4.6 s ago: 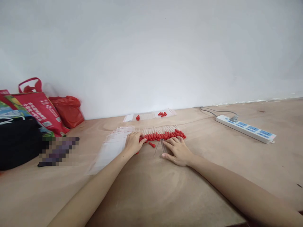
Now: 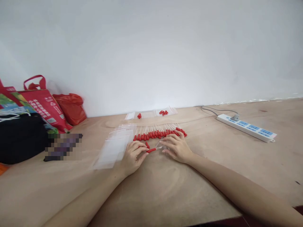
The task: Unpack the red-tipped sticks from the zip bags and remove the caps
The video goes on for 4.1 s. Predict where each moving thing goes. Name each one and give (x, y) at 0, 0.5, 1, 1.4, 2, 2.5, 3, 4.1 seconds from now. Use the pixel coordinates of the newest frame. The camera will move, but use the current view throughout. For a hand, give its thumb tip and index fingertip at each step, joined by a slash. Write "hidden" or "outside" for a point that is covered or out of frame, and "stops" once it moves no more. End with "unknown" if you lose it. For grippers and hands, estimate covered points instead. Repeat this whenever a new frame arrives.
red-tipped stick: (152, 150) (152, 154) (153, 156) (153, 157) (129, 142) stops
clear tube cap: (160, 148) (158, 153) (160, 156) (162, 156) (164, 143) (162, 144) hidden hidden
left hand: (147, 153)/(149, 152) (152, 156)/(155, 152) (150, 156)/(153, 159) (149, 156)/(152, 159) (128, 144)/(132, 138) (147, 151)/(147, 148) (155, 152)/(155, 146) (151, 140)/(149, 139)
right hand: (163, 151)/(160, 143) (160, 154)/(158, 153) (162, 156)/(162, 156) (163, 156)/(162, 157) (167, 145)/(165, 145) (162, 148)/(162, 146) (158, 158)/(160, 145) (164, 161)/(167, 139)

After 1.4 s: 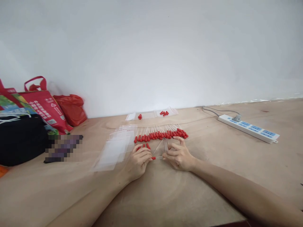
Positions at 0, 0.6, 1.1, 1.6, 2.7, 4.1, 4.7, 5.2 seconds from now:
red-tipped stick: (154, 158) (130, 143) (130, 144) (130, 145) (130, 145) (130, 145) (130, 145) hidden
red-tipped stick: hidden hidden hidden hidden hidden (152, 152) (154, 157) (145, 154)
clear tube cap: (163, 158) (166, 145) (163, 145) hidden hidden hidden hidden hidden
clear tube cap: hidden hidden hidden hidden hidden (159, 152) (160, 156) (166, 151)
left hand: (151, 157)/(153, 161) (129, 145)/(132, 140) (148, 152)/(148, 150) (156, 153)/(156, 147) (152, 141)/(150, 140) (147, 154)/(149, 154) (153, 157)/(154, 159) (145, 154)/(146, 157)
right hand: (165, 157)/(164, 159) (168, 146)/(166, 146) (163, 149)/(163, 148) (159, 159)/(161, 146) (165, 163)/(168, 140) (161, 156)/(157, 149) (160, 156)/(159, 157) (166, 153)/(165, 154)

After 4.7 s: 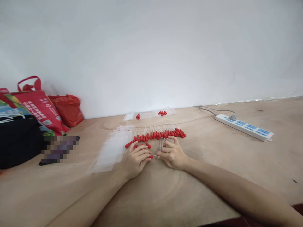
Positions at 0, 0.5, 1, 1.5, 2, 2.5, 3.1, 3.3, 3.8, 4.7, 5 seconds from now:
red-tipped stick: (152, 157) (143, 154) (129, 142) (129, 145) hidden hidden hidden hidden hidden hidden hidden
red-tipped stick: hidden hidden hidden hidden hidden (149, 134) (153, 149) (155, 152) (153, 153) (135, 141) (128, 144)
clear tube cap: (158, 156) (164, 151) (164, 140) (164, 144) hidden hidden hidden hidden hidden hidden hidden
clear tube cap: hidden hidden hidden hidden hidden hidden hidden (160, 152) (159, 153) (164, 142) (166, 143)
left hand: (151, 157)/(152, 159) (143, 155)/(144, 157) (129, 143)/(130, 138) (133, 146)/(132, 145) (148, 140)/(148, 137) (149, 134)/(152, 133) (147, 153)/(152, 150) (147, 155)/(153, 154) (153, 154)/(156, 153) (135, 145)/(139, 141) (130, 144)/(130, 139)
right hand: (158, 156)/(157, 157) (164, 153)/(163, 154) (168, 143)/(163, 141) (165, 148)/(166, 148) (162, 156)/(163, 146) (168, 143)/(168, 141) (162, 152)/(159, 143) (161, 153)/(160, 151) (160, 153)/(159, 152) (167, 145)/(164, 142) (170, 142)/(167, 141)

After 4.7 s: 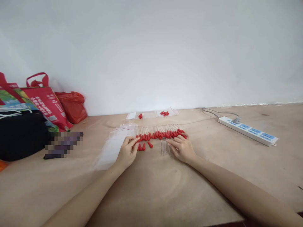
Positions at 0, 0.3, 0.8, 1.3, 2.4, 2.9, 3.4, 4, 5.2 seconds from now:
red-tipped stick: (137, 139) (131, 142) (131, 144) hidden hidden hidden hidden hidden hidden
red-tipped stick: hidden hidden hidden (136, 138) (154, 151) (156, 153) (155, 156) (155, 157) (140, 148)
clear tube cap: hidden hidden hidden hidden (160, 150) (160, 153) (161, 156) (163, 156) (164, 146)
left hand: (137, 143)/(141, 140) (132, 142)/(132, 138) (136, 143)/(136, 144) (140, 141)/(138, 140) (152, 153)/(151, 154) (155, 154)/(158, 152) (153, 156)/(155, 157) (153, 156)/(154, 160) (138, 146)/(141, 148)
right hand: (169, 144)/(166, 142) (172, 142)/(169, 141) (163, 152)/(164, 145) (167, 147)/(168, 144) (163, 155)/(160, 147) (161, 154)/(160, 153) (162, 155)/(163, 156) (163, 155)/(164, 155) (169, 147)/(166, 148)

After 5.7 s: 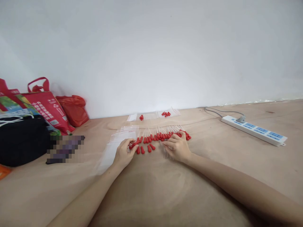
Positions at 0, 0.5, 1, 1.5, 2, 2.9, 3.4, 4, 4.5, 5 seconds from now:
red-tipped stick: hidden hidden hidden (146, 141) (155, 154) (157, 158) (157, 159) (139, 142) (140, 148) hidden
clear tube cap: hidden hidden hidden (155, 137) (161, 154) (164, 157) (165, 158) (165, 142) (161, 148) hidden
left hand: (136, 145)/(135, 142) (136, 142)/(135, 141) (140, 138)/(136, 141) (146, 143)/(146, 143) (157, 155)/(155, 154) (156, 158)/(156, 161) (155, 158)/(155, 162) (137, 145)/(141, 138) (147, 147)/(145, 146) (142, 139)/(138, 142)
right hand: (165, 145)/(163, 146) (155, 159)/(159, 152) (169, 145)/(170, 145) (171, 145)/(172, 133) (163, 155)/(161, 153) (166, 156)/(166, 157) (166, 158)/(166, 158) (173, 147)/(168, 144) (162, 151)/(162, 149) (159, 158)/(160, 148)

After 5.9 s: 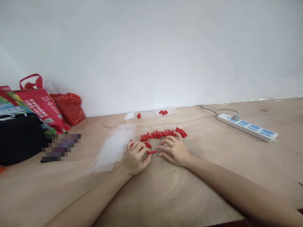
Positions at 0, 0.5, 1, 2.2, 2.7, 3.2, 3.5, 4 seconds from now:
red-tipped stick: (142, 138) (142, 138) (142, 138) (142, 138) (142, 137) (148, 142) (153, 152) (154, 152)
clear tube cap: hidden hidden hidden hidden hidden (158, 136) (159, 151) (159, 152)
left hand: (149, 153)/(149, 153) (154, 154)/(154, 155) (150, 154)/(151, 158) (132, 140)/(132, 140) (143, 136)/(139, 139) (146, 144)/(145, 146) (151, 153)/(151, 155) (154, 153)/(155, 151)
right hand: (159, 154)/(158, 149) (159, 154)/(158, 154) (162, 155)/(161, 155) (155, 156)/(157, 149) (158, 150)/(159, 144) (163, 148)/(162, 134) (159, 154)/(158, 149) (160, 152)/(159, 152)

